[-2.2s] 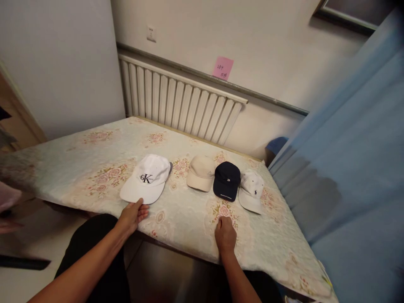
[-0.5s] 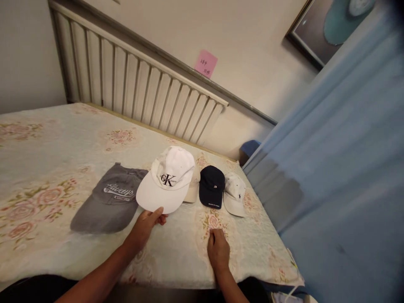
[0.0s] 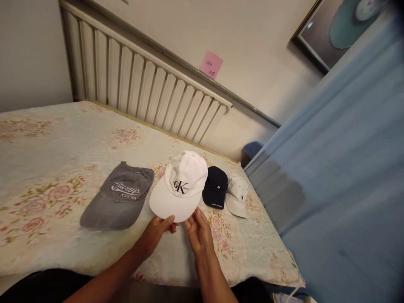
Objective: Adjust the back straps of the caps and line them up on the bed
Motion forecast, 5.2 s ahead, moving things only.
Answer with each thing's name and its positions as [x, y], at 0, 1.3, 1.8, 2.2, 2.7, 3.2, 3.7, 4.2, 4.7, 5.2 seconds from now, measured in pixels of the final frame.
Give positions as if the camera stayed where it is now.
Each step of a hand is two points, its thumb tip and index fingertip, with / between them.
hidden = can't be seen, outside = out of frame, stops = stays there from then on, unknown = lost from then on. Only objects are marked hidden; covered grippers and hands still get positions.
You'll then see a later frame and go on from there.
white CK logo baseball cap: [181, 185] [183, 235] [180, 241] [183, 241] [173, 221] [183, 209] [184, 206] [187, 207] [193, 209] [186, 213]
left hand: [174, 217]/[178, 223] [170, 216]/[180, 213] [163, 206]/[172, 200] [169, 225]/[180, 213] [164, 203]/[177, 204] [166, 213]/[173, 204] [170, 215]/[176, 202] [170, 214]/[178, 206] [165, 207]/[171, 200] [173, 218]/[178, 212]
right hand: [197, 211]/[193, 205] [206, 235]/[203, 224] [202, 241]/[199, 228] [208, 230]/[206, 221] [195, 235]/[191, 223] [227, 224]/[210, 210] [187, 227]/[195, 210] [191, 226]/[204, 210] [198, 221]/[209, 207] [191, 223]/[195, 208]

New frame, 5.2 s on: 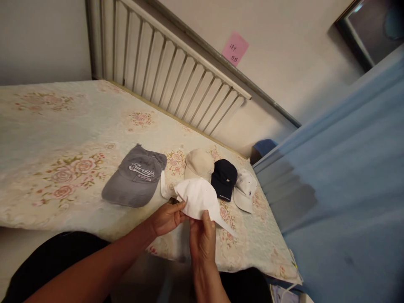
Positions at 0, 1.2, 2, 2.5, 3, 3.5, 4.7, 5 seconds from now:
white CK logo baseball cap: [199, 199] [213, 199] [213, 200] [212, 201] [212, 200] [205, 196] [196, 198] [197, 199]
left hand: [186, 202]/[192, 197] [175, 188]/[178, 185] [185, 200]/[183, 205] [176, 187]/[177, 184] [183, 209]/[187, 205] [189, 212]/[188, 216] [188, 210]/[188, 215] [190, 213]/[187, 217]
right hand: [205, 209]/[208, 196] [228, 206]/[230, 198] [226, 206]/[227, 198] [226, 206]/[228, 199] [224, 204]/[223, 197] [205, 204]/[205, 196] [193, 206]/[193, 214] [194, 210]/[195, 219]

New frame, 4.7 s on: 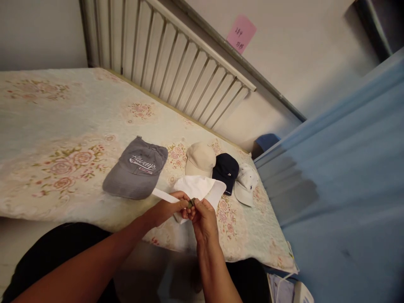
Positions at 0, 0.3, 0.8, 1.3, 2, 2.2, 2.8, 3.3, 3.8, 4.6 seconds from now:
white CK logo baseball cap: [198, 191] [199, 192] [206, 200] [221, 204] [243, 201] [243, 201] [250, 203] [251, 205] [255, 208] [257, 208]
left hand: [189, 203]/[189, 208] [192, 206]/[189, 209] [204, 210]/[196, 219] [215, 219]/[212, 217] [229, 229]/[238, 223] [240, 223]/[239, 213] [242, 223]/[252, 218] [246, 224]/[246, 223] [257, 233]/[250, 223] [263, 228]/[246, 239]
right hand: [195, 199]/[195, 207] [196, 203]/[197, 212] [206, 213]/[205, 221] [233, 216]/[229, 226] [258, 218]/[257, 225] [256, 219]/[254, 220] [259, 219]/[255, 220] [253, 223]/[251, 231] [260, 228]/[257, 234] [263, 225]/[264, 233]

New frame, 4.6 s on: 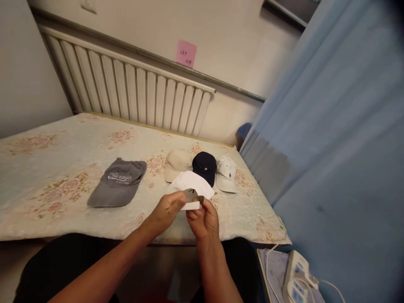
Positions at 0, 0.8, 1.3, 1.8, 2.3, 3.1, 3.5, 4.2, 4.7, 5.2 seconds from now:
white CK logo baseball cap: [191, 184] [194, 184] [192, 185] [192, 184] [190, 185] [188, 186] [188, 186] [187, 187] [186, 189] [184, 189]
left hand: [187, 196]/[183, 210] [192, 199]/[188, 206] [191, 201]/[187, 208] [190, 201]/[186, 208] [190, 201]/[186, 208] [190, 204]/[192, 210] [190, 205]/[187, 204] [185, 208]/[187, 205] [187, 207]/[186, 211] [189, 204]/[184, 211]
right hand: [200, 197]/[203, 203] [205, 196]/[206, 202] [203, 195]/[204, 202] [202, 196]/[204, 202] [201, 196]/[202, 202] [198, 199]/[199, 199] [193, 200]/[195, 200] [193, 201]/[193, 197] [190, 203]/[190, 197] [192, 204]/[189, 200]

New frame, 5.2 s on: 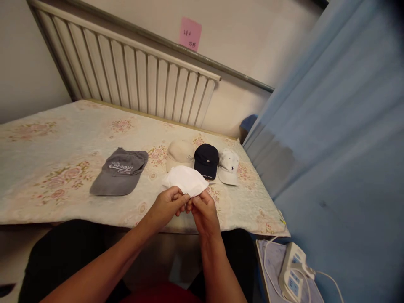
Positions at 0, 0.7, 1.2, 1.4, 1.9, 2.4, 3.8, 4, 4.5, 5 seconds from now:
white CK logo baseball cap: [186, 181] [196, 179] [195, 178] [189, 180] [186, 179] stops
left hand: [191, 196]/[186, 202] [167, 193]/[170, 199] [177, 189]/[185, 178] [166, 178]/[178, 171] [162, 176]/[177, 172] [158, 177]/[171, 170] [147, 174]/[162, 166] [149, 176]/[164, 168] [149, 175]/[163, 167] [154, 176]/[166, 168]
right hand: [194, 196]/[191, 192] [209, 187]/[208, 181] [210, 190]/[211, 183] [204, 192]/[206, 183] [210, 187]/[202, 179] [212, 187]/[206, 180] [223, 189]/[208, 180] [216, 189]/[205, 181] [212, 189]/[204, 182] [216, 189]/[208, 182]

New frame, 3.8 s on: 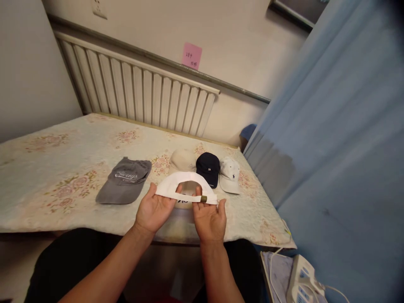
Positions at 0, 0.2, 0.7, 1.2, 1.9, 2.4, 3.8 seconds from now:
left hand: [153, 182]/[166, 174] [154, 184]/[168, 176] [154, 183]/[167, 175] [159, 184]/[170, 176] [172, 189]/[181, 181] [175, 193]/[182, 185] [175, 197]/[172, 179]
right hand: [224, 196]/[210, 188] [218, 196]/[206, 188] [214, 196]/[206, 190] [217, 197]/[210, 190] unknown

